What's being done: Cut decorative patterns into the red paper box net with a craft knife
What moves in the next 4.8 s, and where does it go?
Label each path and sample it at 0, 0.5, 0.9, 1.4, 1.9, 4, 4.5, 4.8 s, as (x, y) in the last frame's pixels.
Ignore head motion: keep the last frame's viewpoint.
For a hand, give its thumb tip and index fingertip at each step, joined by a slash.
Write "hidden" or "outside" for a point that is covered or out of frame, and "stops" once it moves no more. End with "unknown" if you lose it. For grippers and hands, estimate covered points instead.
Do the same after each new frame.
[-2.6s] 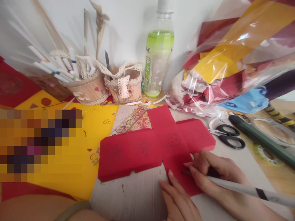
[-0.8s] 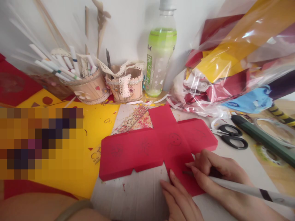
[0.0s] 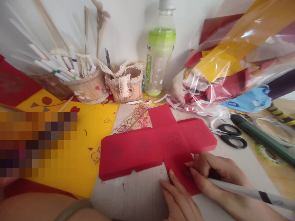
left hand: (176, 201)/(173, 184) (177, 197)/(176, 184) (178, 196)/(175, 184) (179, 195)/(175, 183) (180, 194)/(174, 181) unknown
right hand: (193, 167)/(213, 184) (192, 166)/(211, 184) (192, 165)/(212, 182) (192, 163)/(211, 180) (193, 163)/(211, 180) (191, 162)/(210, 179) stops

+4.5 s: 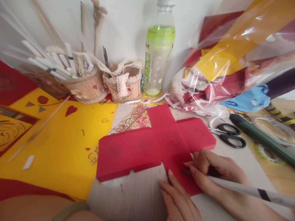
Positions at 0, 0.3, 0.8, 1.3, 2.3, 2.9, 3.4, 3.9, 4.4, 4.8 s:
right hand: (190, 163)/(208, 180) (190, 164)/(209, 182) (191, 165)/(210, 182) (190, 165)/(211, 182) (193, 164)/(212, 181) (192, 164)/(212, 179) (192, 167)/(214, 182) (191, 166)/(213, 181) (192, 166)/(214, 180) (192, 163)/(212, 177)

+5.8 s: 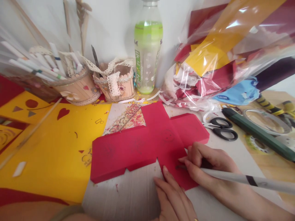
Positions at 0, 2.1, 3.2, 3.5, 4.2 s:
left hand: (171, 192)/(171, 181) (172, 197)/(173, 182) (173, 199)/(175, 183) (172, 199)/(174, 186) (171, 195)/(172, 183)

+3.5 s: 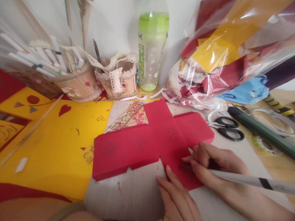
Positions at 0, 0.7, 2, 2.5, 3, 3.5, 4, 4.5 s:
left hand: (174, 198)/(176, 185) (173, 194)/(174, 183) (171, 193)/(173, 180) (173, 197)/(176, 183) (174, 195)/(175, 184) (174, 195)/(175, 181) (174, 201)/(177, 185) (175, 200)/(175, 184)
right hand: (191, 158)/(212, 171) (191, 159)/(210, 173) (189, 158)/(209, 171) (188, 160)/(211, 173) (189, 158)/(209, 173) (188, 160)/(208, 175) (179, 170)/(193, 181) (179, 173)/(182, 179)

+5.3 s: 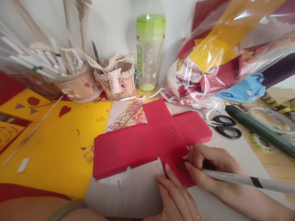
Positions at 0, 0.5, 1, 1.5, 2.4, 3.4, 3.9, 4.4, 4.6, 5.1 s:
left hand: (174, 198)/(176, 180) (185, 217)/(184, 189) (173, 199)/(176, 182) (174, 198)/(175, 182) (172, 196)/(175, 182) (171, 196)/(174, 184) (173, 198)/(177, 184) (174, 198)/(176, 183) (173, 196)/(176, 182) (173, 199)/(177, 185)
right hand: (182, 161)/(206, 176) (186, 162)/(208, 174) (185, 165)/(206, 174) (187, 162)/(209, 171) (189, 156)/(209, 168) (186, 156)/(207, 171) (184, 159)/(204, 175) (185, 161)/(206, 175) (185, 162)/(207, 176) (188, 156)/(209, 170)

